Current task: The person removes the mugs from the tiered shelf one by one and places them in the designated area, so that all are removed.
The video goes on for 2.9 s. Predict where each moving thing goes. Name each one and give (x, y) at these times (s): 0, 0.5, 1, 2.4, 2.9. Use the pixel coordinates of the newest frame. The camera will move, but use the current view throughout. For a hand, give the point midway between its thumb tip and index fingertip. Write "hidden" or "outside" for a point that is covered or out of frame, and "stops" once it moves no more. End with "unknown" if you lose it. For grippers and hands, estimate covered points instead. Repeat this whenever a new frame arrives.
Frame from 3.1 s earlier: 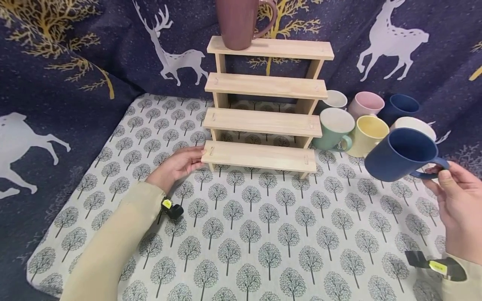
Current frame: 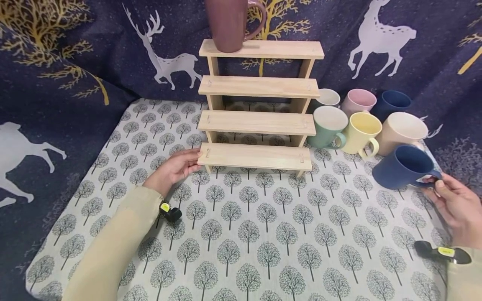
navy blue mug: (403, 166) (401, 166) (413, 166) stops
right hand: (436, 177) (437, 178) (454, 168) (324, 36) unknown

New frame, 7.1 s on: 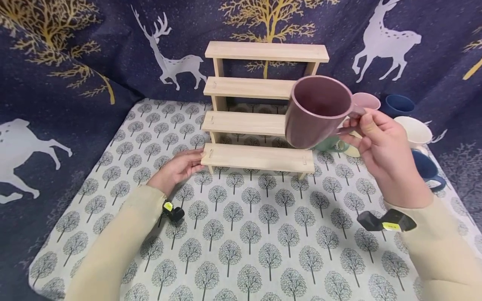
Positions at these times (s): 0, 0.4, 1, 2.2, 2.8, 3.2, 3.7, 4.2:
large mauve mug: (316, 111) (337, 124) (353, 138) (347, 158) (346, 160) (345, 161) (346, 163) hidden
right hand: (358, 115) (378, 130) (390, 151) (380, 172) (378, 171) stops

